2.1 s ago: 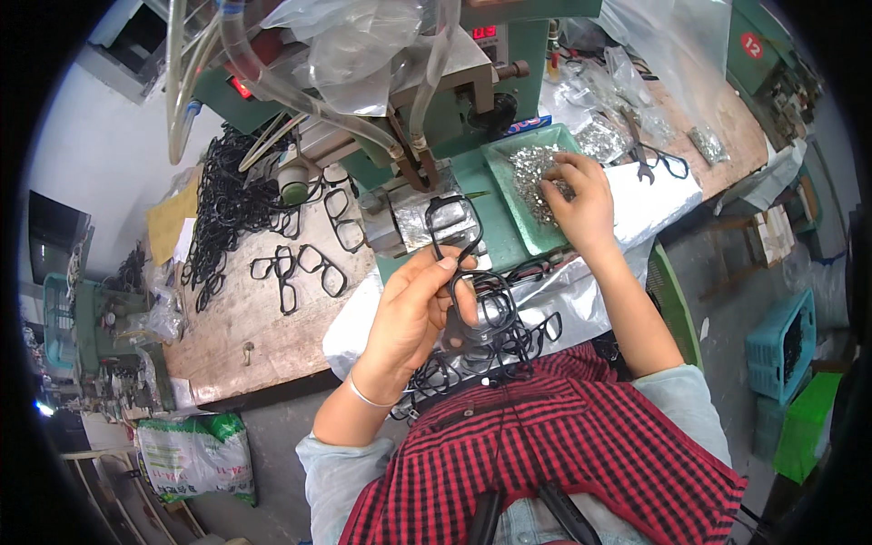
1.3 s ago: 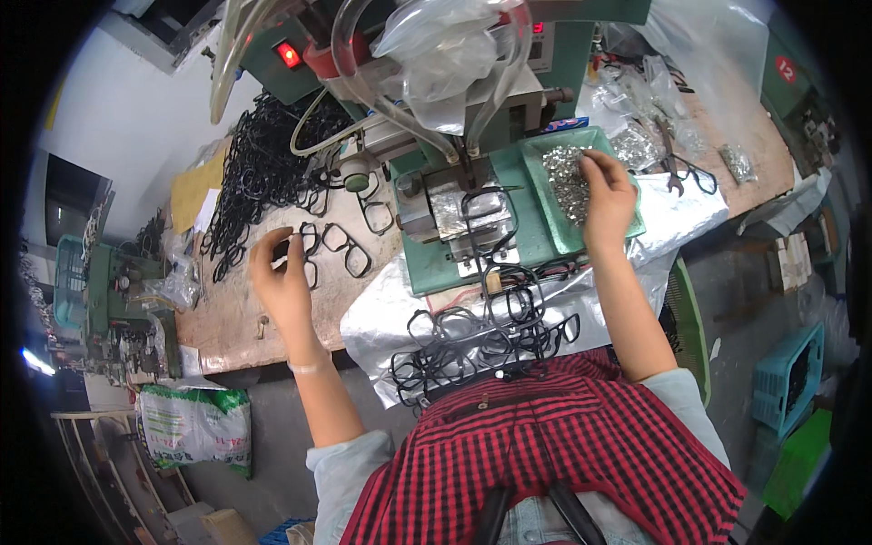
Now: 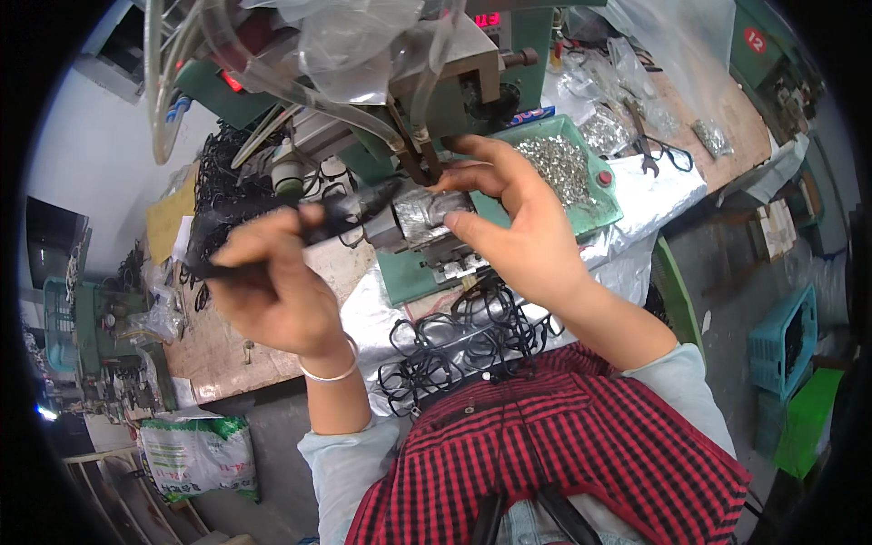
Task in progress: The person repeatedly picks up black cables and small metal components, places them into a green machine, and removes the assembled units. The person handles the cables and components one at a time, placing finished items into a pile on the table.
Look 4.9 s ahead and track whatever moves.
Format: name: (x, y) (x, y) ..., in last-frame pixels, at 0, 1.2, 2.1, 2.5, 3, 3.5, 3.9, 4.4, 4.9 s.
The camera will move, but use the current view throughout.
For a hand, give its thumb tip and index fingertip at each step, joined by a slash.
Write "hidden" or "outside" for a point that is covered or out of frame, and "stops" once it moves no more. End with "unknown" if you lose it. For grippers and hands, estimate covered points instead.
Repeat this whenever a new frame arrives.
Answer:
black eyeglass frame: (293, 229) (462, 254) (462, 254) hidden hidden hidden hidden hidden hidden
black eyeglass frame: (346, 225) hidden (317, 249) (365, 293) (458, 244) (463, 251) (463, 251) (463, 251) hidden
black eyeglass frame: (268, 266) (268, 266) (268, 266) (268, 266) (268, 266) (268, 266) (272, 259) (303, 273) (412, 331)
left hand: (277, 242)/(267, 228) (274, 224)/(258, 214) (313, 232)/(309, 232) (381, 306)/(374, 303) (460, 281)/(468, 274) (219, 276)/(215, 261) (268, 261)/(270, 254) (290, 245)/(300, 247) (363, 308)/(391, 286)
right hand: (454, 217)/(457, 144) (535, 161)/(533, 151) (447, 183)/(455, 133) (480, 197)/(461, 156) (533, 191)/(531, 180) (547, 156)/(544, 146) (587, 189)/(586, 179) (458, 185)/(460, 152) (466, 198)/(457, 156)

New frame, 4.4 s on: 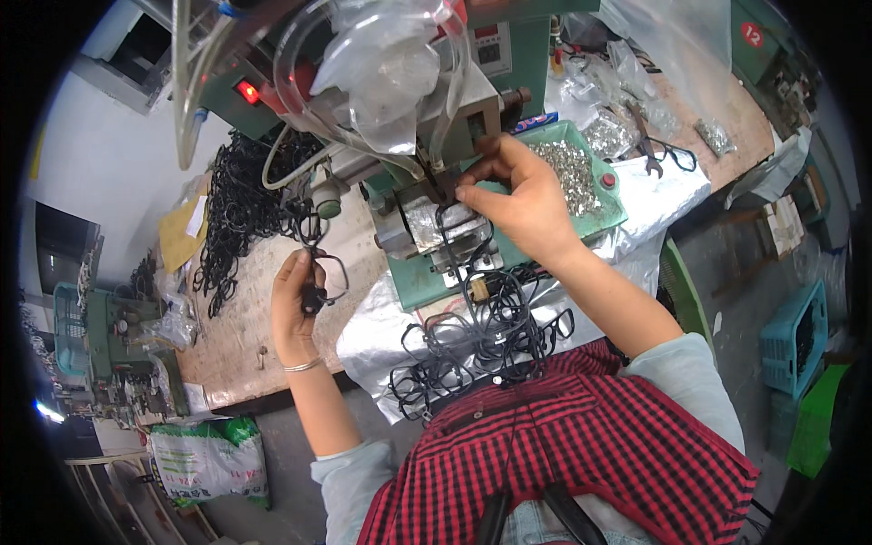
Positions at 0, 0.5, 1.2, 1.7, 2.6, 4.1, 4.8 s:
black eyeglass frame: (316, 279) (423, 330) (469, 255) (469, 255) (469, 255) hidden hidden
black eyeglass frame: (297, 287) (297, 287) (297, 287) (297, 287) (320, 249) (469, 253) (469, 253)
black eyeglass frame: hidden hidden hidden hidden hidden (317, 226) (340, 262)
left hand: (303, 253)/(313, 254) (376, 309)/(402, 288) (431, 272)/(444, 271) (317, 284)/(316, 272) (311, 255)/(311, 238) (323, 238)/(327, 229) (320, 259)/(316, 262)
right hand: (465, 191)/(466, 159) (473, 203)/(462, 163) (558, 168)/(561, 160) (556, 166)/(552, 156) (450, 193)/(454, 143) (570, 177)/(567, 168) (465, 190)/(464, 151)

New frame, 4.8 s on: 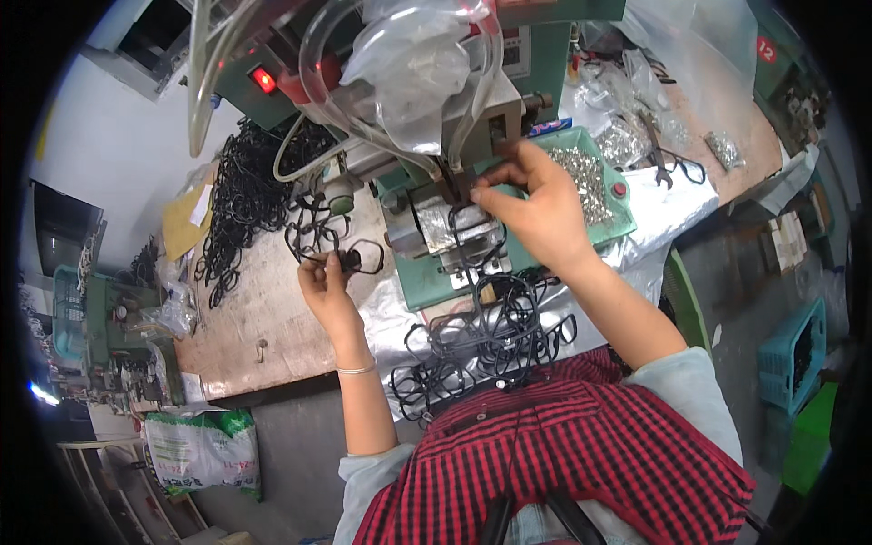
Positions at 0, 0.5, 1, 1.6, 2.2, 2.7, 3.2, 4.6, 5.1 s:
black eyeglass frame: (346, 259) (384, 275) (477, 252) (477, 255) (477, 255) hidden hidden hidden hidden
black eyeglass frame: hidden (302, 251) (302, 251) (302, 251) (317, 250) (278, 292) (294, 199) (484, 251) (484, 251)
black eyeglass frame: hidden hidden hidden hidden hidden hidden hidden (317, 234) (323, 258)
left hand: (326, 255)/(322, 258) (395, 305)/(372, 301) (485, 287)/(482, 285) (277, 214)/(255, 221) (307, 237)/(308, 233) (242, 339)/(225, 327) (264, 238)/(251, 221) (322, 224)/(312, 213) (320, 253)/(318, 249)
right hand: (480, 193)/(480, 154) (487, 205)/(480, 161) (550, 193)/(550, 180) (554, 174)/(555, 165) (502, 193)/(503, 160) (462, 199)/(480, 139) (471, 216)/(457, 194) (573, 163)/(570, 154) (530, 199)/(526, 184)

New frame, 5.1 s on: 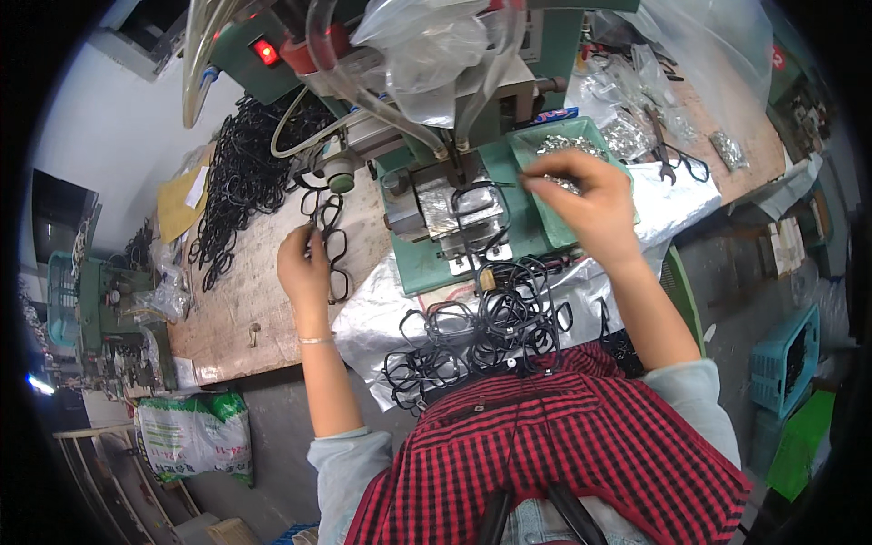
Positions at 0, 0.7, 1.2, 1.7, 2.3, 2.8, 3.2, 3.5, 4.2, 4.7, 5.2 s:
black eyeglass frame: (319, 240) (376, 236) (479, 237) (484, 240) (484, 240) (484, 240) hidden hidden hidden hidden hidden
black eyeglass frame: hidden (307, 220) (307, 220) (307, 220) (300, 230) (272, 242) (477, 288) (480, 245) stops
black eyeglass frame: hidden (315, 230) (315, 230) (315, 230) (315, 230) (315, 230) (315, 230) (315, 230) (315, 230) (290, 228) (296, 223)
left hand: (316, 234)/(314, 231) (381, 242)/(366, 240) (476, 271)/(487, 266) (263, 204)/(256, 196) (284, 214)/(292, 209) (278, 235)/(278, 207) (454, 266)/(488, 266) (471, 242)/(501, 252) (287, 215)/(279, 214) (283, 221)/(281, 223) (270, 238)/(269, 236)
right hand: (534, 185)/(531, 169) (503, 192)/(495, 151) (549, 182)/(550, 170) (569, 160)/(567, 149) (562, 194)/(558, 182) (471, 177)/(479, 131) (537, 181)/(532, 156) (570, 182)/(574, 171) (571, 163)/(571, 154) (585, 198)/(585, 186) (468, 177)/(476, 130)

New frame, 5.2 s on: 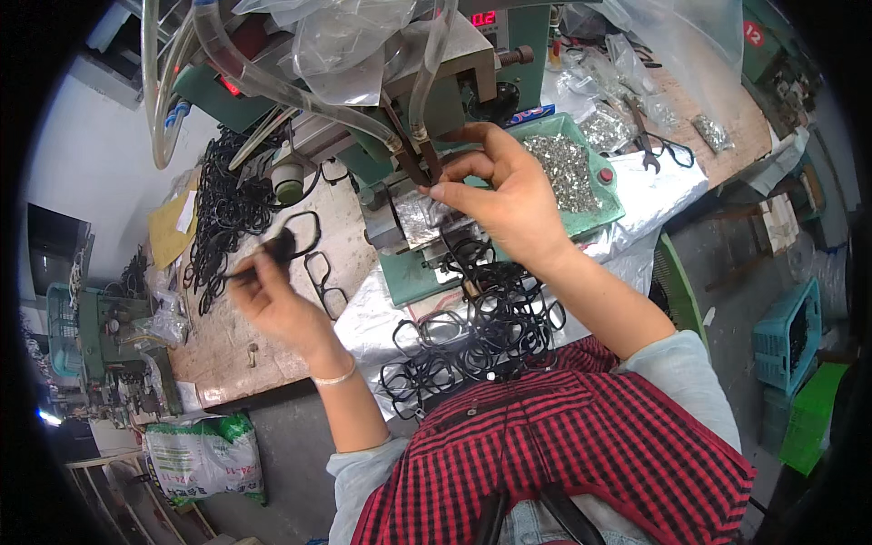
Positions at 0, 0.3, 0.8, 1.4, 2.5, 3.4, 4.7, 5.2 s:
black eyeglass frame: (275, 249) (370, 292) (459, 243) (489, 247) hidden hidden hidden hidden
black eyeglass frame: (324, 283) (324, 283) (324, 283) (251, 213) hidden hidden hidden hidden
bunch of black eyeglass frames: (243, 184) (243, 184) (243, 184) (240, 183) (287, 244) stops
black eyeglass frame: hidden hidden hidden hidden (227, 255) (461, 250) (461, 250) hidden
black eyeglass frame: hidden hidden hidden hidden hidden hidden (272, 249) (459, 246)
left hand: (256, 263)/(255, 261) (378, 321)/(360, 314) (462, 282)/(466, 276) (264, 226)/(261, 220) (215, 259)/(214, 241) (308, 323)/(285, 321) (266, 253)/(261, 249) (455, 280)/(459, 278)
right hand: (441, 187)/(446, 140) (480, 193)/(471, 151) (553, 175)/(555, 166) (553, 169)/(554, 160) (437, 193)/(439, 142) (588, 163)/(582, 154) (447, 188)/(455, 130) (540, 177)/(540, 161)

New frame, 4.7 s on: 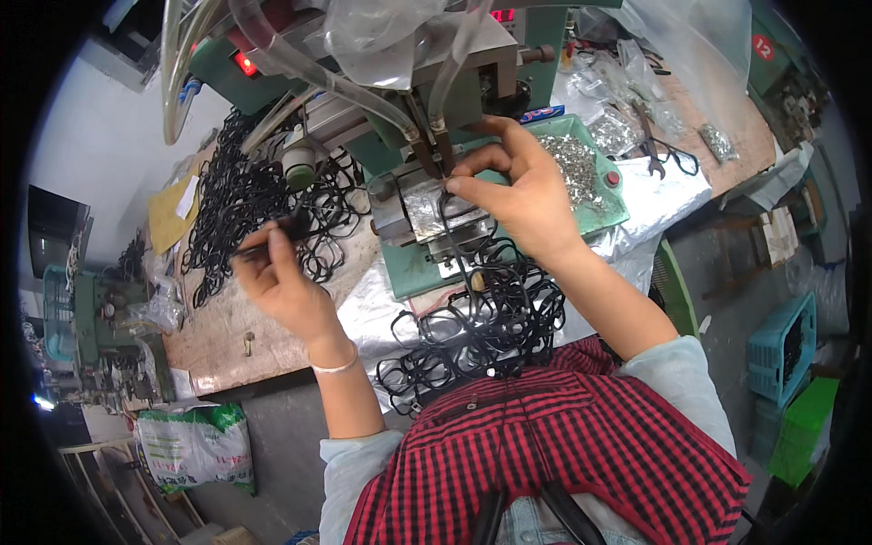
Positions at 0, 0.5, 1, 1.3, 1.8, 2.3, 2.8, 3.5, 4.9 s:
black eyeglass frame: (277, 236) (469, 240) (469, 241) (471, 241) (471, 241) (471, 241) (471, 241) hidden hidden
black eyeglass frame: hidden hidden hidden hidden (303, 203) (309, 251) (429, 295) (471, 242) hidden
left hand: (271, 239)/(265, 235) (463, 274)/(468, 273) (459, 293)/(469, 285) (256, 264)/(242, 251) (318, 216)/(307, 203) (286, 244)/(288, 230) (398, 269)/(418, 257) (370, 281)/(379, 279) (240, 215)/(227, 198)
right hand: (459, 183)/(469, 125) (549, 177)/(549, 161) (544, 168)/(547, 161) (565, 167)/(564, 159) (583, 188)/(585, 180) (462, 181)/(463, 148) (509, 185)/(504, 153) (569, 172)/(567, 163) (451, 182)/(461, 127)

